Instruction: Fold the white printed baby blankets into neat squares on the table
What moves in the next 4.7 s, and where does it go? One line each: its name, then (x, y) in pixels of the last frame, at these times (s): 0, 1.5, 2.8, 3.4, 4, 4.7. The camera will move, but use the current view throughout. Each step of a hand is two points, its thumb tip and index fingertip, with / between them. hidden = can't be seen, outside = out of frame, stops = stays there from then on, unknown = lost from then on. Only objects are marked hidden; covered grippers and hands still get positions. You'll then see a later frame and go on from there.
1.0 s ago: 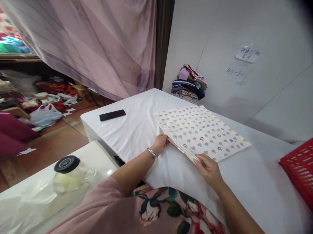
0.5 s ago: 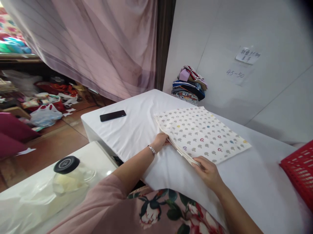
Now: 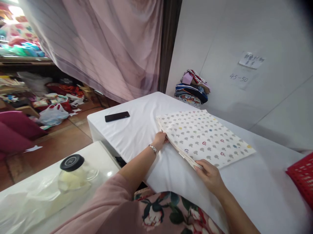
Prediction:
right hand: (197, 167)/(194, 165) (198, 167)/(195, 166) (198, 168)/(196, 165) (197, 168)/(195, 165) (197, 169)/(193, 167) (191, 176)/(188, 177)

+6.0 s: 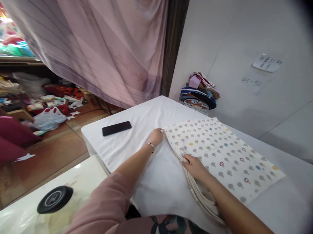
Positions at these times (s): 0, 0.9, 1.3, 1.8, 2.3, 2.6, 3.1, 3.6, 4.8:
left hand: (164, 133)/(163, 131) (168, 130)/(168, 127) (166, 130)/(168, 128) (160, 129)/(161, 128) (166, 135)/(167, 135) (171, 141)/(171, 141) (167, 142)/(167, 141) (168, 141)/(169, 141) (162, 133)/(162, 133)
right hand: (184, 162)/(183, 165) (184, 162)/(183, 165) (184, 161)/(183, 164) (183, 163)/(182, 166) (183, 159)/(184, 162) (182, 159)/(183, 164) (180, 163)/(176, 161) (179, 165)/(172, 151) (177, 169)/(171, 156)

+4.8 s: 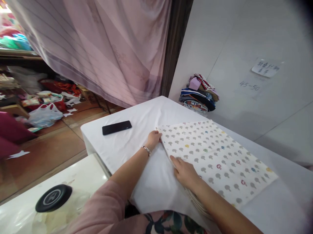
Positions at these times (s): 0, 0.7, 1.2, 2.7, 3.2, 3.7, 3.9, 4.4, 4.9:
white mushroom-print baby blanket: (214, 156) (207, 153) (205, 151) (207, 151) (207, 150) (205, 149) (204, 149) (203, 143) (186, 141)
left hand: (162, 134)/(162, 133) (158, 129)/(155, 126) (158, 129)/(154, 124) (196, 202)/(207, 208) (204, 197)/(212, 203) (204, 201)/(211, 207) (201, 204)/(207, 207) (202, 179)/(201, 181) (172, 138)/(172, 135)
right hand: (176, 169)/(171, 156) (190, 196)/(183, 189) (199, 208)/(192, 199) (223, 224)/(212, 206) (257, 203)/(257, 192) (252, 180)/(249, 176) (256, 175)/(252, 170) (259, 151)/(260, 149) (216, 121)/(214, 122)

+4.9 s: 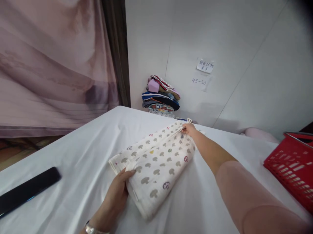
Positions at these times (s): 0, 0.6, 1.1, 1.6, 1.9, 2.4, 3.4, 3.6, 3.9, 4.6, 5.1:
white mushroom-print baby blanket: (159, 159) (157, 157) (156, 155) (156, 155) (155, 155) (156, 155) (173, 173) (174, 178) (171, 176) (181, 181) (189, 184)
left hand: (137, 171)/(138, 162) (125, 162)/(123, 158) (118, 160)/(117, 156) (117, 160)/(116, 155) (116, 161)/(113, 154) (118, 158)/(113, 154) (134, 150)/(133, 146) (137, 150)/(134, 145) unknown

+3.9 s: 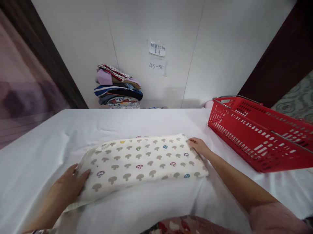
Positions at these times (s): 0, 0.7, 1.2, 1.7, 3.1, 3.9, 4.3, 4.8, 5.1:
white mushroom-print baby blanket: (140, 162) (147, 162) (154, 162) (154, 162) (151, 164) stops
right hand: (189, 141)/(188, 143) (184, 138)/(185, 140) (178, 150)/(176, 139) (178, 150)/(177, 141) (165, 187)/(152, 184) (148, 174)/(143, 166) stops

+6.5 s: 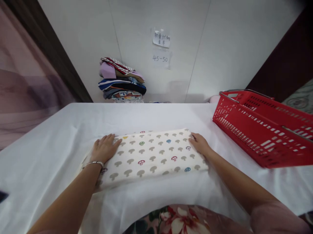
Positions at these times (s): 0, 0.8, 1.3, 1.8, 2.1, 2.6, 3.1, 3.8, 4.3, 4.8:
left hand: (120, 141)/(115, 135) (119, 140)/(115, 135) (119, 140)/(115, 134) (119, 140)/(115, 135) (119, 140)/(116, 135) (120, 141)/(116, 135) (120, 141)/(117, 136) (120, 141)/(116, 136) (120, 141)/(115, 136) (129, 145)/(124, 138)
right hand: (190, 139)/(190, 133) (194, 147)/(196, 148) (194, 143)/(196, 145) (188, 132)/(189, 135) (189, 132)/(190, 137) (185, 131)/(189, 136) (187, 130)/(189, 134) (180, 133)/(179, 125) (173, 138)/(173, 131) (174, 138)/(174, 132)

